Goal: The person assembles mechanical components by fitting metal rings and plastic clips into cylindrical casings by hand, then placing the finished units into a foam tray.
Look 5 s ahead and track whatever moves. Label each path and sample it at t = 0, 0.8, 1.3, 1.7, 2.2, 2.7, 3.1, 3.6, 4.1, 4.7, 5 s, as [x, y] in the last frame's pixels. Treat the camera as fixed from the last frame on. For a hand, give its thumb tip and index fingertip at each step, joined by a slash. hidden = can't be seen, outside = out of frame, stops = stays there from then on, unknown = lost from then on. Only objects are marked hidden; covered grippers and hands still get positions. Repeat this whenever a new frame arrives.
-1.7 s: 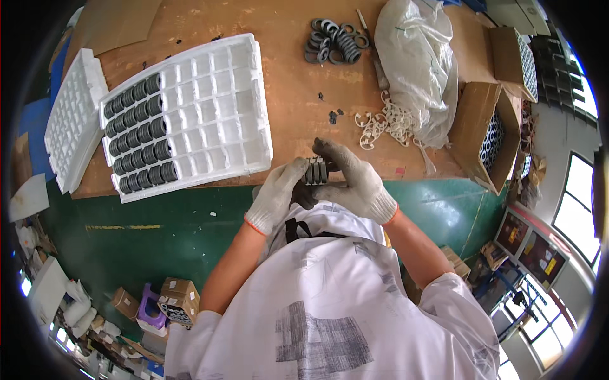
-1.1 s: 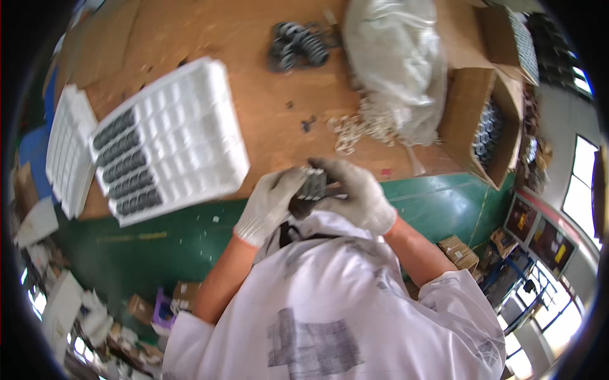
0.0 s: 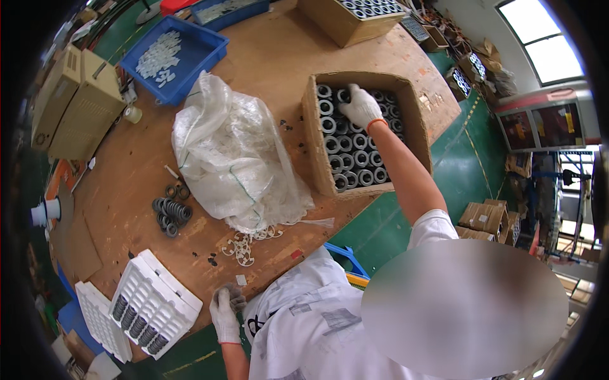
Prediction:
grey metal ring (assembly base): hidden [170, 216] [221, 264] [223, 269] [223, 269] [223, 269] [223, 269] [225, 269] [226, 268] [231, 276] [231, 276]
white plastic clip: hidden hidden hidden [253, 257] [260, 256] [249, 260] [240, 279] [221, 266] [225, 265] [229, 273] [230, 273]
left hand: [222, 288]/[228, 287] [173, 220]/[163, 215] [218, 262]/[217, 259] [241, 277]/[238, 271] [247, 270]/[252, 271] [250, 266]/[253, 263] [244, 283]/[244, 280] [226, 272]/[233, 278] [225, 270]/[229, 275] [233, 279]/[237, 283] [233, 278]/[238, 283]
right hand: [341, 106]/[350, 88] [280, 261]/[273, 248] [260, 263]/[259, 251] [261, 260]/[263, 256] [266, 258]/[274, 251] [256, 260]/[258, 262] [244, 276]/[246, 269] [225, 264]/[230, 258] [234, 264]/[236, 257] [240, 276]/[240, 263] [240, 274]/[245, 265]

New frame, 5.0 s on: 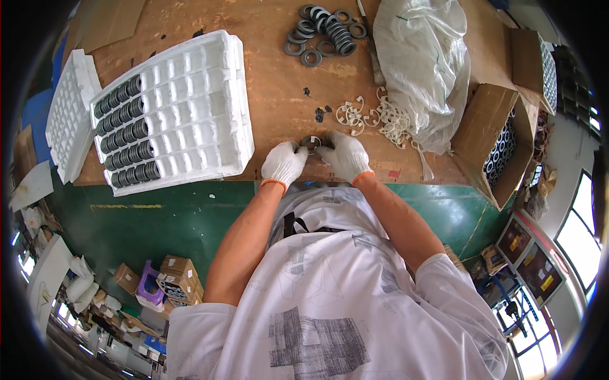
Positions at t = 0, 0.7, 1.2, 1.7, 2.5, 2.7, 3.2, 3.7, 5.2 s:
grey metal ring: [311, 58] [311, 58] [311, 58] [311, 58] [308, 72] [329, 133] [312, 146] [313, 146] hidden
left hand: [302, 148]/[296, 156] [300, 146]/[294, 158] [306, 144]/[299, 151] [305, 145]/[298, 154] [304, 153]/[299, 157] [296, 143]/[293, 142] [300, 144]/[298, 141] [292, 130]/[288, 124] [338, 127]/[336, 129]
right hand: [319, 150]/[327, 145] [315, 149]/[325, 147] [324, 133]/[330, 127] [314, 134]/[315, 130] [316, 81]/[317, 75] [329, 140]/[331, 131] [314, 156]/[316, 128] [311, 149]/[314, 122] [375, 121]/[375, 115]

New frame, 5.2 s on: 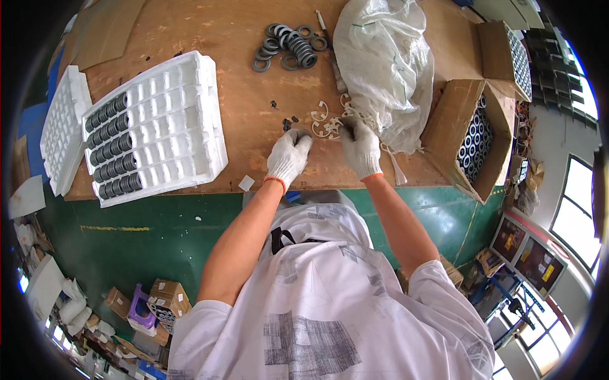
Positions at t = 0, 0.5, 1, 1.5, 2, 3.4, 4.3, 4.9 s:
white plastic clip: hidden [322, 135] [328, 142] [324, 146] [329, 146] hidden [284, 156] [286, 155]
left hand: [308, 137]/[307, 140] [314, 140]/[320, 151] [322, 142]/[323, 155] [320, 145]/[311, 151] [325, 150]/[318, 150] [318, 148]/[313, 159] [276, 163]/[274, 171] [277, 160]/[272, 164]
right hand: [343, 128]/[344, 122] [345, 146]/[345, 137] [337, 149]/[337, 145] [334, 158]/[334, 153] [331, 148]/[328, 151] [332, 161]/[332, 155] [291, 154]/[291, 149] [292, 152]/[292, 148]

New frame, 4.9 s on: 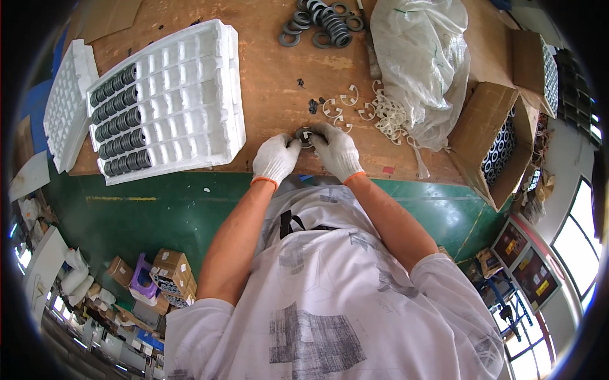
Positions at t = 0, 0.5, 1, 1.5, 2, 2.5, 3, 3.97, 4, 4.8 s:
grey metal ring: [322, 39] [322, 39] [322, 39] [322, 39] [322, 39] [322, 39] [315, 112] [309, 136] [307, 136] hidden
left hand: [297, 141]/[290, 145] [298, 140]/[290, 144] [299, 141]/[292, 143] [301, 142]/[294, 145] [301, 141]/[294, 144] [300, 142]/[292, 145] [292, 137]/[290, 134] [288, 129]/[284, 124] [286, 124]/[280, 118] [315, 107]/[308, 89]
right hand: [314, 135]/[314, 130] [311, 140]/[314, 127] [311, 141]/[317, 133] [310, 132]/[312, 126] [310, 132]/[311, 125] [321, 76]/[328, 61] [321, 126]/[319, 117] [306, 145]/[311, 119] [304, 143]/[308, 116] [280, 126]/[286, 108]

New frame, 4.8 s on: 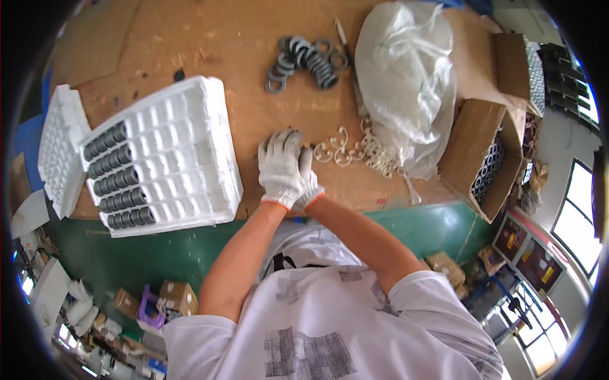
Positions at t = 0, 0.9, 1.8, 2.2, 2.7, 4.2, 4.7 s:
white plastic clip: hidden [337, 133] [309, 182] [301, 175] stops
left hand: [307, 151]/[298, 134] [299, 195]/[299, 193] [293, 196]/[293, 194] [293, 185]/[291, 191] stops
right hand: [274, 171]/[277, 151] [333, 155]/[333, 143] [314, 186]/[314, 179] [307, 179]/[309, 170] [309, 178]/[309, 172] [304, 174]/[302, 167] [306, 173]/[304, 167]

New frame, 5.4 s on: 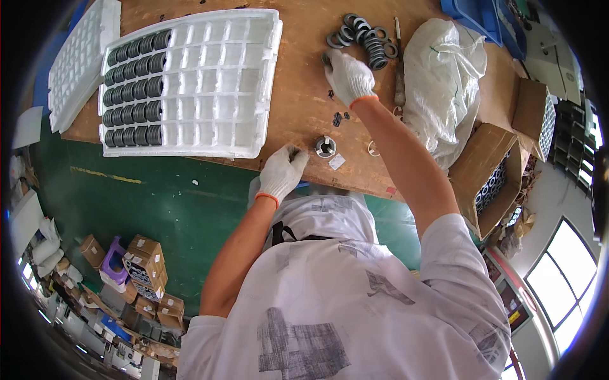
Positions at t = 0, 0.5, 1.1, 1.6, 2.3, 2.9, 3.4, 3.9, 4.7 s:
grey metal ring (assembly base): [325, 147] [324, 149] hidden hidden hidden [321, 147] [305, 187] [338, 189] [480, 204]
grey metal ring: hidden hidden hidden hidden hidden hidden [303, 188] [336, 190] [482, 203]
grey metal ring: [325, 146] hidden hidden hidden hidden hidden [309, 189] [341, 190] [481, 205]
grey metal ring: [330, 58] [326, 148] hidden hidden hidden [327, 147] [320, 202] [365, 199] [499, 218]
white plastic clip: [325, 146] hidden hidden hidden hidden hidden [311, 190] [344, 190] hidden
left hand: [303, 152]/[297, 160] [312, 152]/[310, 144] [306, 128]/[303, 123] [339, 122]/[335, 107] [337, 122]/[334, 110] [299, 131]/[293, 133] [298, 171]/[306, 185] [334, 205]/[337, 174] [459, 230]/[469, 212]
right hand: [328, 69]/[332, 61] [330, 162]/[330, 153] [315, 141]/[325, 119] [298, 140]/[307, 121] [283, 150]/[292, 132] [320, 162]/[327, 137] [303, 214]/[317, 168] [338, 216]/[352, 172] [477, 211]/[483, 193]

